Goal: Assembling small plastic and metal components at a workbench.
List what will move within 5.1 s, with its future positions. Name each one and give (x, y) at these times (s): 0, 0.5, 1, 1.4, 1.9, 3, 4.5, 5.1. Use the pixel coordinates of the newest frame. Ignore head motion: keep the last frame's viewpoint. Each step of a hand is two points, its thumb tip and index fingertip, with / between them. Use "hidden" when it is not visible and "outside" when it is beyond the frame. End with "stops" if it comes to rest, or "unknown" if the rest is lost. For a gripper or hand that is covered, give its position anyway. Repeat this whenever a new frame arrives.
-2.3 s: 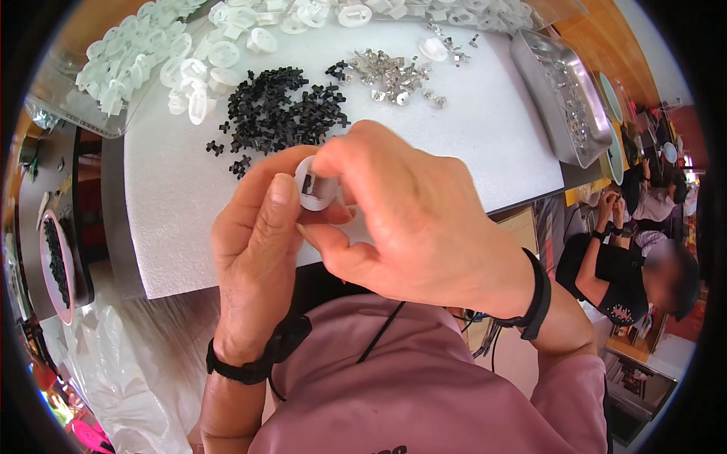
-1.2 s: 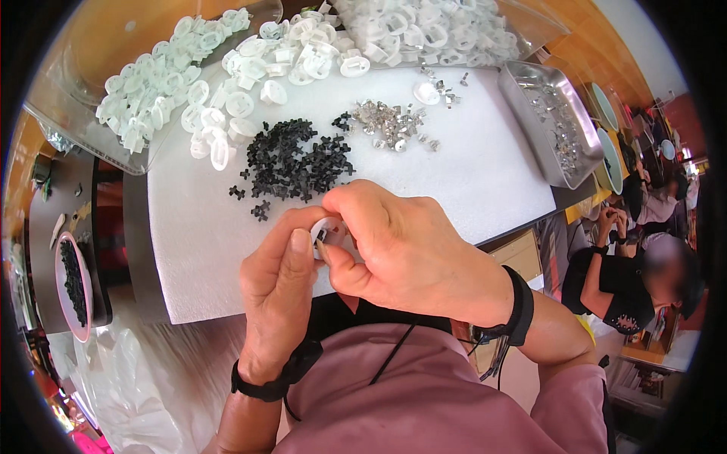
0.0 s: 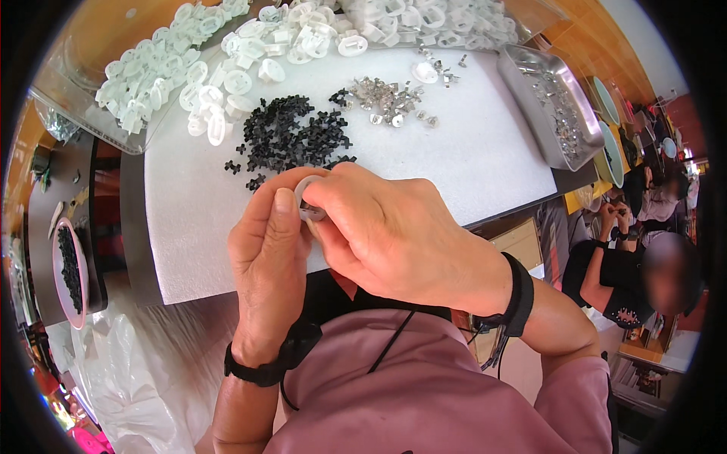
left hand: (280, 186)/(317, 168) (278, 197)/(312, 173) (272, 185)/(308, 171) (273, 194)/(315, 180) (274, 205)/(309, 185) (268, 193)/(303, 171) (260, 183)/(307, 175) (255, 187)/(298, 162)
right hand: (329, 220)/(322, 199) (320, 208)/(319, 202) (315, 203)/(318, 199) (340, 214)/(333, 190) (321, 223)/(326, 182) (312, 216)/(313, 197) (321, 213)/(334, 183) (314, 221)/(313, 181)

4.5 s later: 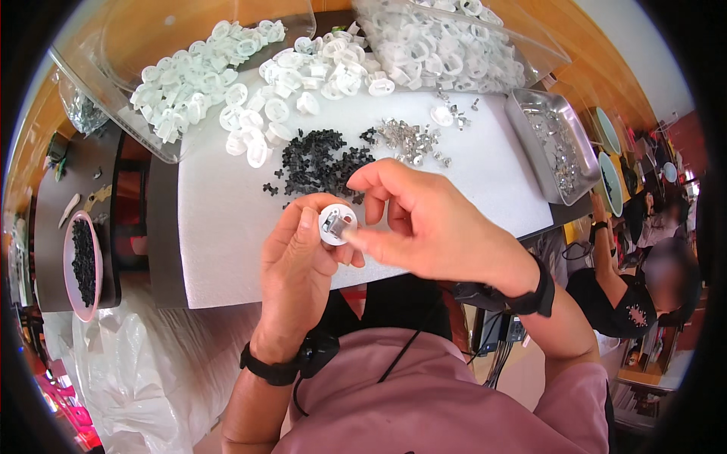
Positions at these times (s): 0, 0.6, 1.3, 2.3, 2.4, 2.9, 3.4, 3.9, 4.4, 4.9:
white round plastic housing with black insert: (337, 224) (335, 224) (345, 224) (355, 232) (354, 232) (395, 163) hidden hidden hidden hidden
left hand: (302, 207)/(341, 203) (298, 210)/(334, 191) (307, 209)/(343, 189) (325, 231)/(353, 213) (327, 233)/(354, 215) (329, 233)/(354, 208) (364, 247)/(377, 226) (363, 253)/(378, 235) (377, 261)/(387, 252) (385, 264)/(393, 253)
right hand: (355, 237)/(364, 212) (346, 243)/(349, 209) (358, 236)/(362, 207) (361, 246)/(367, 221) (361, 242)/(376, 226) (392, 183)/(399, 138) (458, 8)/outside (452, 157)/(442, 149) (409, 201)/(397, 191) (351, 113)/(341, 105)

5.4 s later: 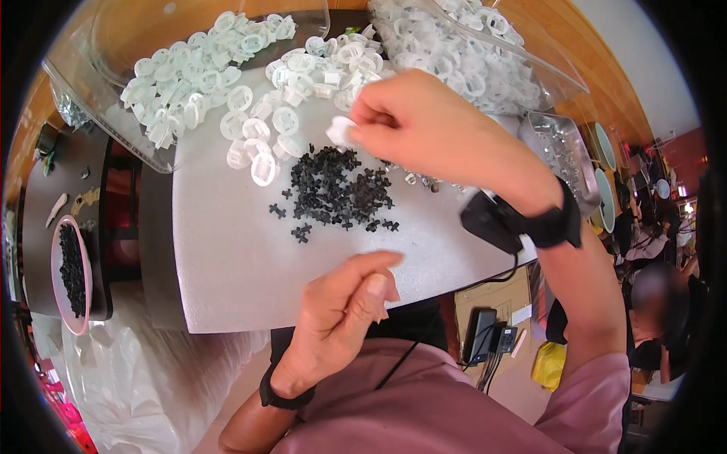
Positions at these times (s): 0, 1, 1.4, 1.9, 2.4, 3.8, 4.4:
white round plastic housing: (342, 132) (374, 270) (379, 291) (369, 269) (364, 271) stops
small metal contact clip: (456, 182) (456, 182) (456, 182) (456, 182) (456, 182) (454, 200) (451, 209)
small silver metal clip: (464, 189) (464, 189) (464, 189) (464, 189) (464, 189) (458, 203) hidden
left hand: (386, 282)/(399, 266) (340, 252)/(364, 233) (348, 247)/(375, 242) (370, 281)/(362, 231) (340, 262)/(368, 246) (345, 261)/(369, 247) (339, 259)/(370, 248)
right hand: (363, 137)/(371, 137) (389, 293)/(386, 254) (383, 310)/(394, 275) (375, 287)/(384, 252) (489, 194)/(483, 180) (472, 213)/(464, 201) (470, 218)/(468, 210)

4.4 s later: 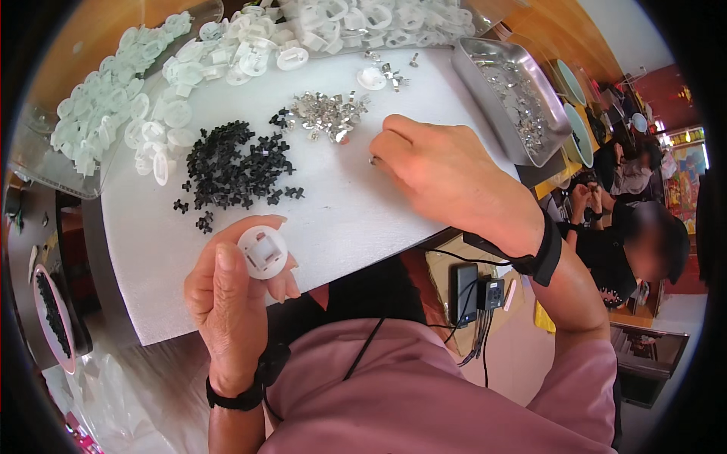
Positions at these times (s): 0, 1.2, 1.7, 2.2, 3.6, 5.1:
white round plastic housing: (261, 252) (263, 251) (263, 250) (263, 251) (326, 243) (361, 201)
small metal contact clip: (373, 160) (370, 147) (368, 153) (367, 172) (376, 170) (391, 176)
small silver metal clip: hidden (378, 156) (374, 163) (380, 171) (391, 174) (401, 176)
left hand: (218, 245)/(272, 225) (219, 242)/(273, 222) (219, 240)/(275, 220) (219, 240)/(274, 220) (321, 180)/(341, 228) (379, 168)/(383, 189)
right hand: (402, 166)/(397, 157) (415, 153)/(399, 142) (397, 161)/(392, 155) (412, 176)/(393, 168) (414, 169)/(409, 169) (424, 182)/(420, 175)

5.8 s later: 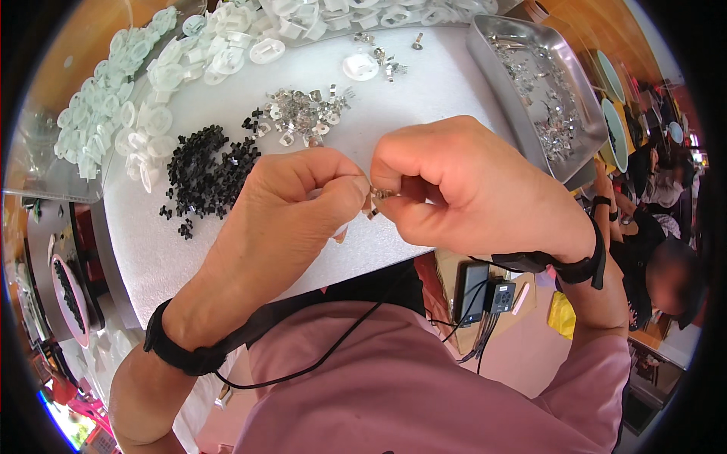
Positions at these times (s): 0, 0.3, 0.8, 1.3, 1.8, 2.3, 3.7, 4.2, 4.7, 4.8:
white round plastic housing: hidden hidden hidden hidden hidden hidden (260, 206) (270, 216) (273, 287) (270, 278)
small metal contact clip: (370, 202) (366, 194) (348, 183) (360, 193) (354, 198) (343, 196) hidden hidden (329, 171) (329, 171)
small silver metal clip: (381, 195) (373, 202) (356, 179) (369, 198) (365, 206) (368, 198) hidden hidden (363, 160) (363, 160)
left hand: (355, 191)/(359, 214) (349, 190)/(352, 210) (334, 179)/(339, 204) (340, 194)/(338, 217) (332, 199)/(326, 215) (322, 196)/(324, 210) (251, 147)/(290, 191) (252, 157)/(309, 197) (255, 297)/(292, 264) (249, 294)/(287, 261)
right hand: (405, 199)/(402, 190) (401, 212)/(408, 211) (378, 202)/(384, 188) (388, 205)/(404, 198) (393, 212)/(416, 208) (369, 210)/(393, 200) (323, 192)/(309, 186) (320, 231)/(320, 218) (321, 312)/(299, 286) (322, 316)/(312, 291)

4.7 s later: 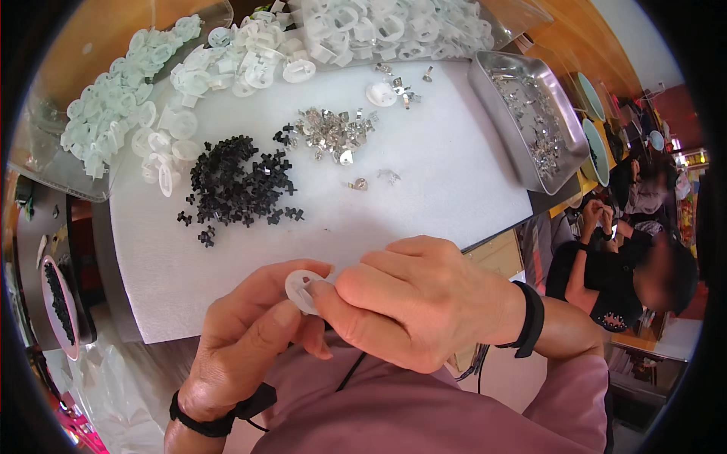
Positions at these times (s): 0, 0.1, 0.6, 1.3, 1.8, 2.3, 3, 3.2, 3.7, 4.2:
white round plastic housing: (307, 292) (305, 283) (299, 271) (288, 263) (288, 266) (284, 266) (290, 266) (287, 265) stops
small metal contact clip: (359, 184) (359, 184) (359, 184) (359, 184) (295, 275) (290, 272) (289, 267) (287, 268) stops
left hand: (292, 300)/(321, 271) (287, 297)/(319, 268) (276, 270)/(311, 249) (249, 256)/(295, 237) (250, 255)/(289, 239) (247, 254)/(288, 241) (252, 256)/(291, 245) (256, 262)/(289, 244) (265, 268)/(284, 240) (259, 271)/(278, 240)
right hand: (353, 315)/(336, 288) (355, 319)/(347, 294) (391, 184)/(387, 173) (389, 193)/(383, 180) (316, 269)/(306, 268) (317, 266)/(301, 264) (333, 290)/(312, 266) (317, 277)/(299, 271) (307, 271)/(302, 270) (305, 272)/(299, 269)

